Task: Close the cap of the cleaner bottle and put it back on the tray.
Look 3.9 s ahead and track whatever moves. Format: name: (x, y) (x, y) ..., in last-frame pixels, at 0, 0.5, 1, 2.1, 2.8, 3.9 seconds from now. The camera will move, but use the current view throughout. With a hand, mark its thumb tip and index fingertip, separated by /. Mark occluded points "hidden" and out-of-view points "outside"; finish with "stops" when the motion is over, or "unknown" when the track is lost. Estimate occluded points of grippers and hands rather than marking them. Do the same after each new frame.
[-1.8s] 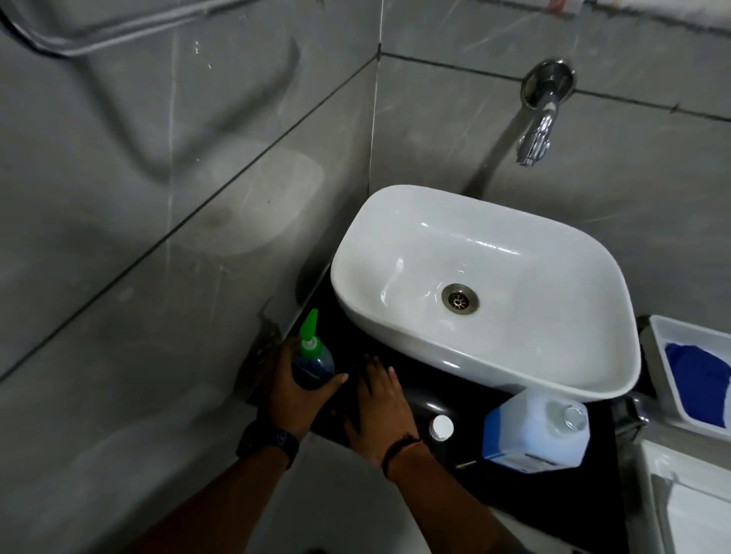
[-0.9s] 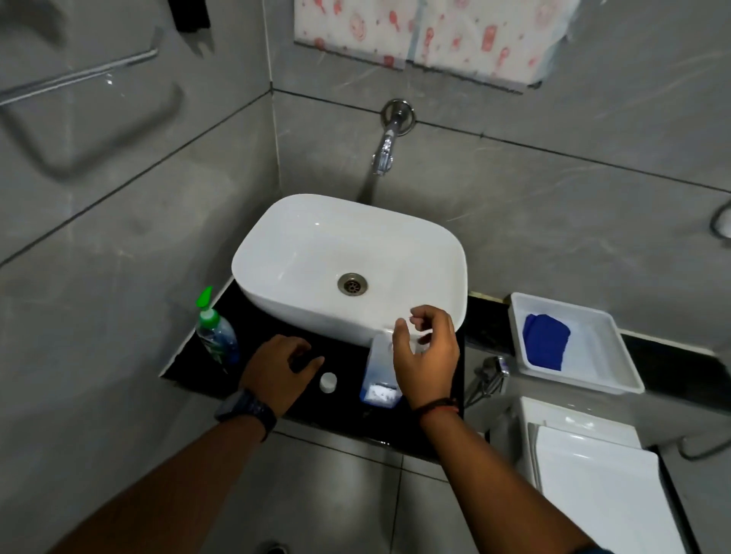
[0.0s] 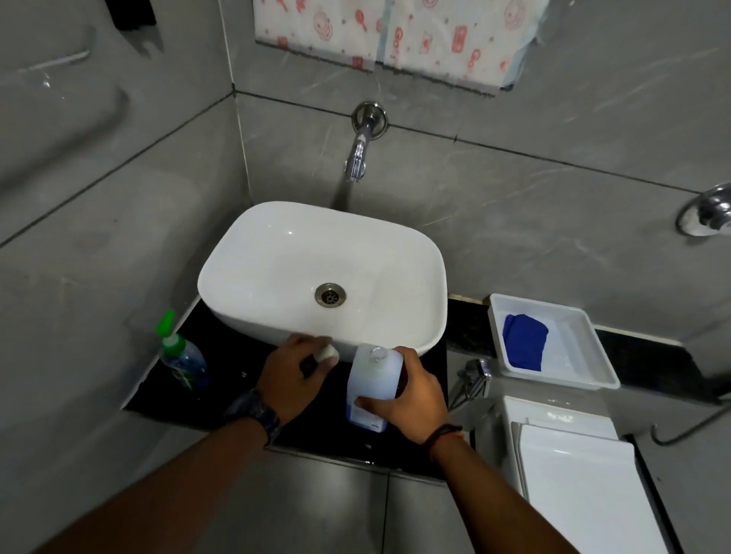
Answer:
translucent cleaner bottle with blue liquid: (373, 388) (423, 340) (457, 332) (463, 283) (572, 259) (580, 314)
small white bottle cap: (327, 354) (421, 262) (476, 251) (497, 198) (624, 231) (601, 295)
left hand: (333, 353)/(330, 338) (433, 277)/(434, 243) (512, 261)/(509, 206) (470, 293)/(470, 192) (588, 285)/(569, 252) (518, 327)/(501, 300)
right hand: (356, 402)/(386, 356) (405, 351)/(444, 284) (438, 336)/(480, 256) (461, 293)/(485, 213) (577, 252)/(614, 234) (581, 314)/(599, 323)

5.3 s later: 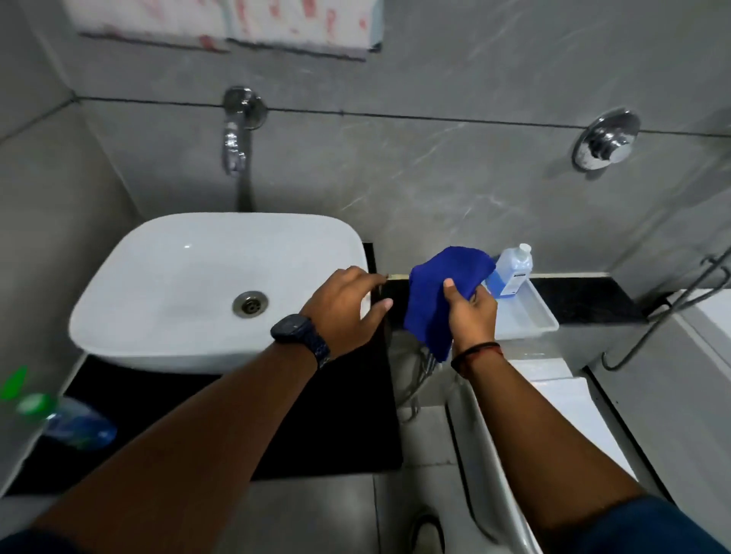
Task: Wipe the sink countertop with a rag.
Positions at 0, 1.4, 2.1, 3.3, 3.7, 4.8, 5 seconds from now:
blue rag: (440, 295) (276, 427) (317, 423) (268, 421) (324, 416) (284, 421) (289, 402)
left hand: (387, 301)/(382, 280) (205, 474)/(178, 413) (207, 475)/(182, 410) stops
right hand: (448, 279)/(447, 282) (236, 433)/(262, 392) (269, 421)/(302, 388) (218, 433)/(249, 391) (279, 420)/(308, 385) (258, 447)/(270, 435) (299, 394)/(299, 400)

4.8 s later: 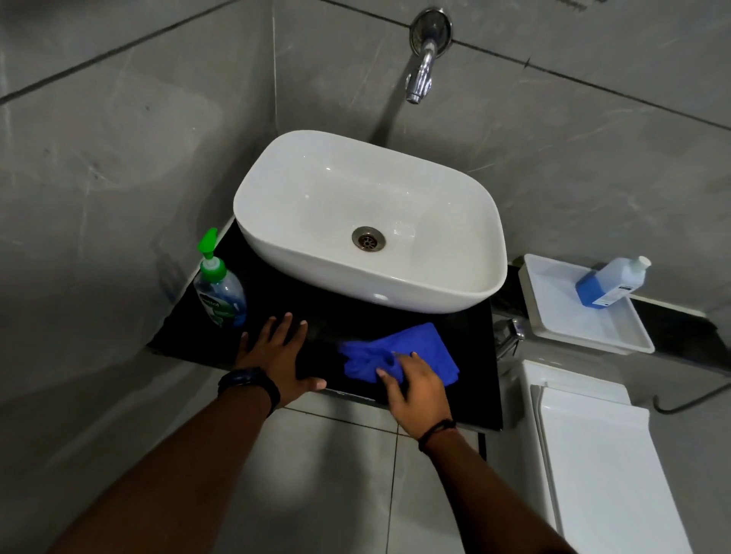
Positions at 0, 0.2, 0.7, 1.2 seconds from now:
blue rag: (402, 354) (422, 336) (567, 306) (598, 246)
left hand: (323, 379)/(303, 318) (324, 379)/(305, 318) (516, 350)/(504, 336) (569, 296)/(559, 286)
right hand: (379, 369)/(387, 363) (439, 332)/(433, 337) (615, 280)/(606, 282) (604, 253)/(601, 248)

